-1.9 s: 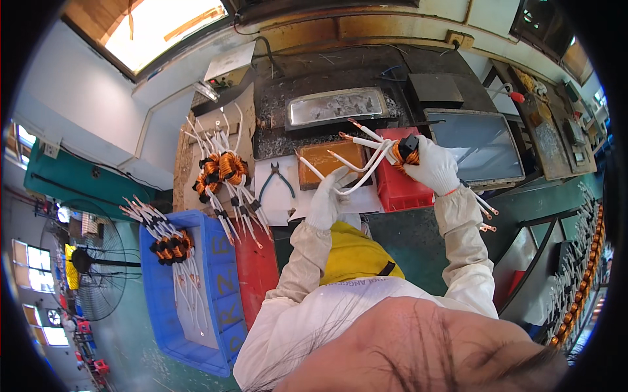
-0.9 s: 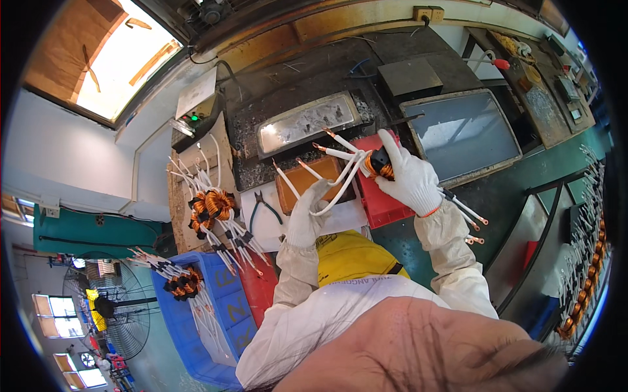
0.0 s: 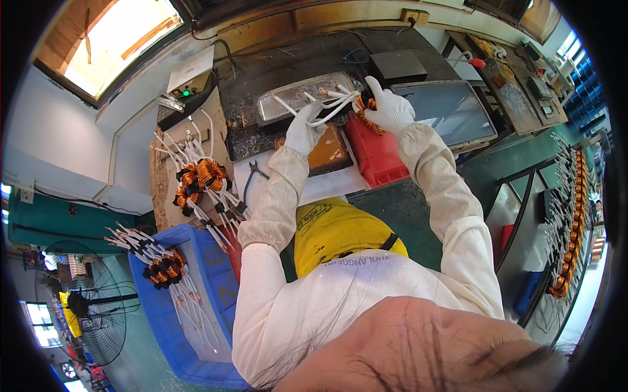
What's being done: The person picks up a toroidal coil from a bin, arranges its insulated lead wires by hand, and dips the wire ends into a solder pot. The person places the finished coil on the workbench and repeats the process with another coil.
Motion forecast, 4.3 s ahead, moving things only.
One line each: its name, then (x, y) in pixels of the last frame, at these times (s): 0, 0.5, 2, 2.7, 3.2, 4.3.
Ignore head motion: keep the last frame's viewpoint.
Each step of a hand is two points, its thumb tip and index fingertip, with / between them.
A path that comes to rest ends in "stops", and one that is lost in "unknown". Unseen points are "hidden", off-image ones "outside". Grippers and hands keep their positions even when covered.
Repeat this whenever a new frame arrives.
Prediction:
right hand: (369, 112)/(371, 79) (359, 108)/(361, 81) (353, 106)/(359, 83) (355, 107)/(357, 83) (357, 108)/(357, 82) (356, 107)/(359, 86)

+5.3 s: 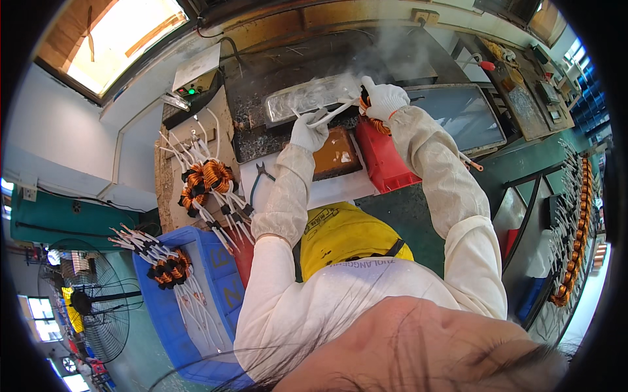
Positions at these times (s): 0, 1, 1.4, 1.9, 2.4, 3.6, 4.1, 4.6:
copper toroidal coil with white lead wires: (372, 109) (377, 113) (389, 123) (400, 126) (408, 137) stops
left hand: (313, 115)/(324, 111) (316, 115)/(329, 110) (325, 115)/(338, 111) (331, 109)/(342, 109) (386, 177)/(382, 155) (384, 189)/(387, 169) (411, 118)/(427, 102) (386, 116)/(381, 87)

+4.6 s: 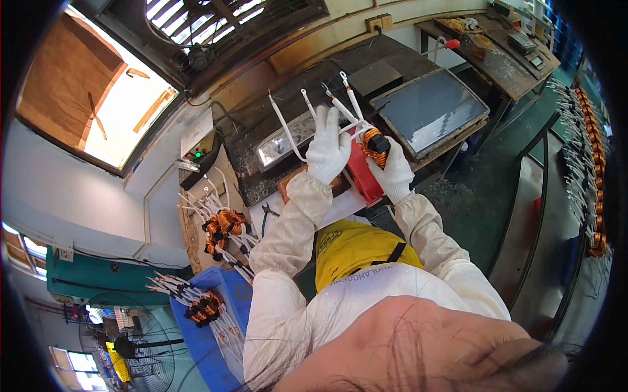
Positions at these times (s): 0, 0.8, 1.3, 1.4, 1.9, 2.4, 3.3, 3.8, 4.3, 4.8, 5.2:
copper toroidal coil with white lead wires: (374, 146) (371, 146) (375, 147) (373, 146) (374, 147) (372, 145) (378, 141) (385, 140) stops
left hand: (344, 133)/(332, 110) (333, 67)/(333, 71) (260, 100)/(252, 90) (261, 126)/(261, 120) (291, 113)/(294, 101) (303, 93)/(301, 86) (337, 229)/(346, 224) (338, 232)/(347, 225) (328, 236)/(334, 228) (275, 243)/(264, 240) (256, 236)/(242, 226)
right hand: (371, 161)/(386, 137) (369, 162)/(383, 138) (371, 161)/(385, 139) (369, 161)/(383, 138) (371, 162)/(386, 138) (371, 163)/(384, 138) (375, 156)/(392, 134) (381, 152)/(399, 131) (386, 149)/(400, 131) (379, 148)/(398, 128) (380, 151)/(400, 130)

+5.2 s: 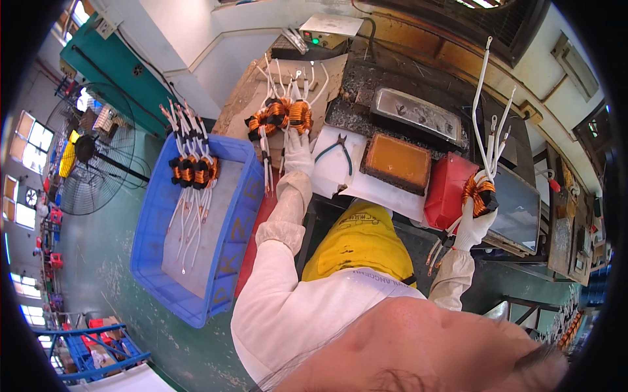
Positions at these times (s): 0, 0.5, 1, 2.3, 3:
left hand: (308, 149)/(307, 129) (301, 145)/(303, 125) (362, 185)/(367, 176) (431, 182)/(435, 145) (353, 248)/(342, 233)
right hand: (472, 200)/(495, 203) (470, 199)/(491, 200) (467, 202)/(490, 200) (467, 195)/(486, 191) (468, 202)/(490, 201)

